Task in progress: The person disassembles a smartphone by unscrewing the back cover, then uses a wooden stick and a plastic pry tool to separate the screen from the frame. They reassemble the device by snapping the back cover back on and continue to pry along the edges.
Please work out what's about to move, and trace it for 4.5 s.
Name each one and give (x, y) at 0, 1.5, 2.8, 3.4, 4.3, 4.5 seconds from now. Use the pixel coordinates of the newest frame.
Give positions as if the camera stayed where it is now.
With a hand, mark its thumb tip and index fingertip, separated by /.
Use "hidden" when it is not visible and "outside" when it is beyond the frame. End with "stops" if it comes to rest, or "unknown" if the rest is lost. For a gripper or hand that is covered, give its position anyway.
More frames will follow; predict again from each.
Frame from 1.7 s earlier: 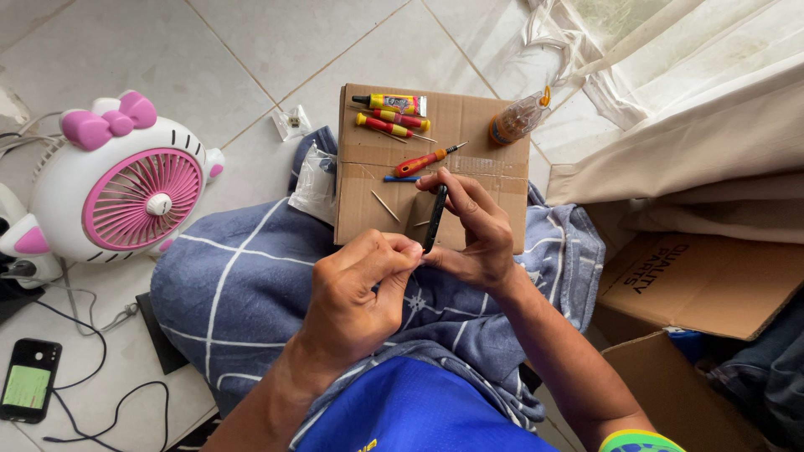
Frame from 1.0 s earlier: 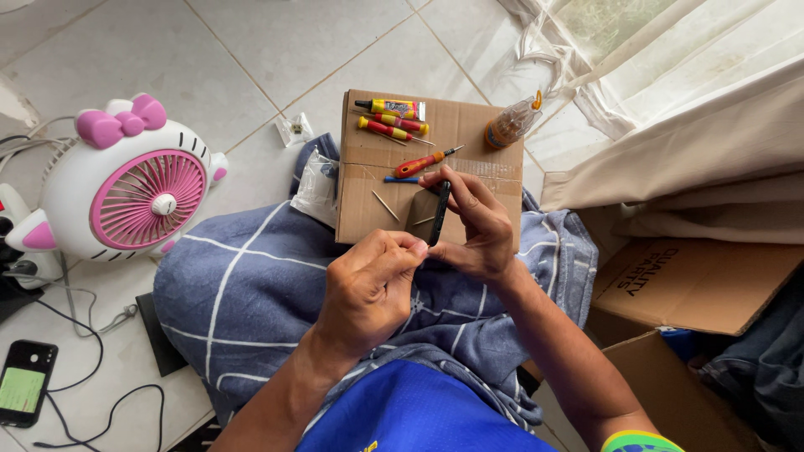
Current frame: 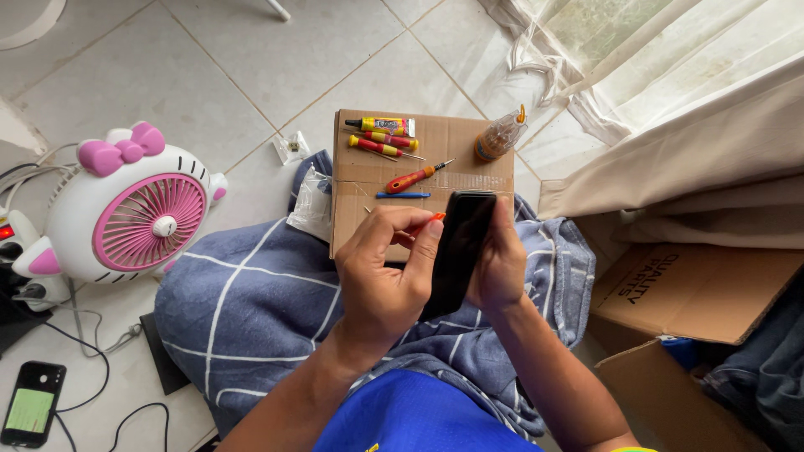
black smartphone: (457, 251) (434, 257) (463, 249) (471, 250) (476, 247) hidden
small orange plastic blade: (436, 218) (437, 262) hidden (485, 243) (500, 238) hidden
left hand: (435, 221)/(428, 216) (441, 262)/(430, 254) (449, 253)/(474, 246) (473, 241)/(487, 241) (491, 234)/(499, 230) (489, 237)/(507, 234)
right hand: (507, 199)/(459, 193) (420, 270)/(396, 219) (435, 270)/(435, 247) (438, 273)/(435, 243) (445, 266)/(436, 219) (452, 260)/(435, 216)

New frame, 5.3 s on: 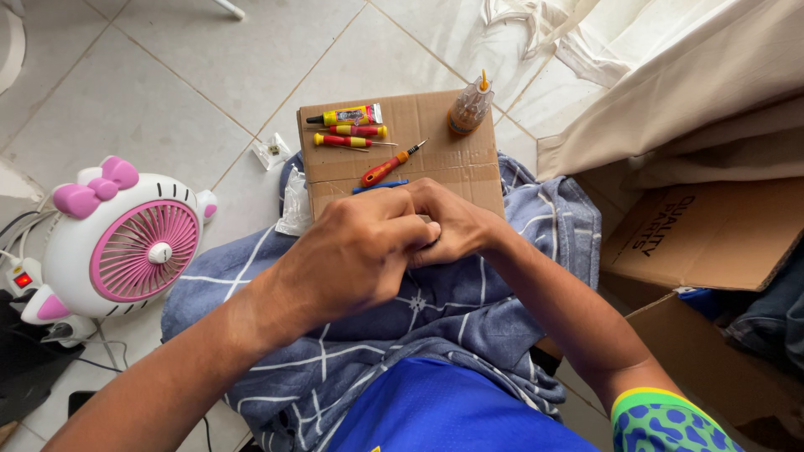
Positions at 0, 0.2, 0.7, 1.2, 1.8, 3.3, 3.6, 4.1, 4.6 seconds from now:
black smartphone: hidden hidden hidden (457, 208) (453, 215) (434, 249) (435, 251) (435, 251) (418, 248)
blue plastic pry tool: (381, 186) (381, 186) (381, 186) (381, 186) (395, 195) (425, 211) (426, 214) (428, 214) (406, 203)
left hand: (412, 248)/(429, 238) (410, 260)/(425, 250) (411, 262)/(436, 238) (343, 189)/(342, 184) (390, 195)/(387, 198) (432, 237)/(426, 177) (435, 238)/(427, 183) (437, 235)/(429, 186) (421, 218)/(399, 174)
right hand: (403, 265)/(385, 238) (400, 258)/(372, 227) (392, 263)/(378, 232) (430, 217)/(435, 177) (421, 235)/(443, 181) (422, 278)/(428, 251) (426, 281)/(425, 254) (427, 283)/(421, 255) (409, 285)/(414, 251)

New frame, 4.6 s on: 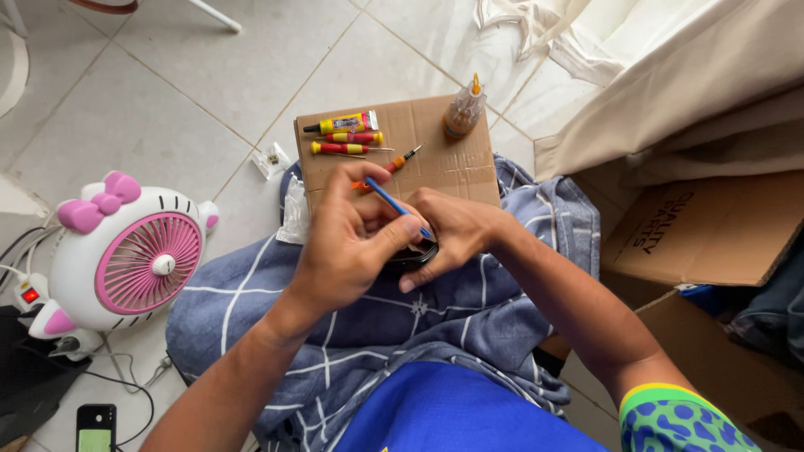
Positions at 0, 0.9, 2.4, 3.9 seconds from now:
black smartphone: (415, 252) (404, 201) (397, 191) (406, 228)
blue plastic pry tool: (398, 208) (356, 234) (350, 232) (355, 225)
left hand: (414, 223)/(391, 180) (375, 220)/(376, 206) (370, 215)/(369, 208) (378, 205)/(374, 191)
right hand: (406, 290)/(410, 255) (375, 226)/(386, 149) (377, 214)/(390, 122) (409, 181)/(405, 169)

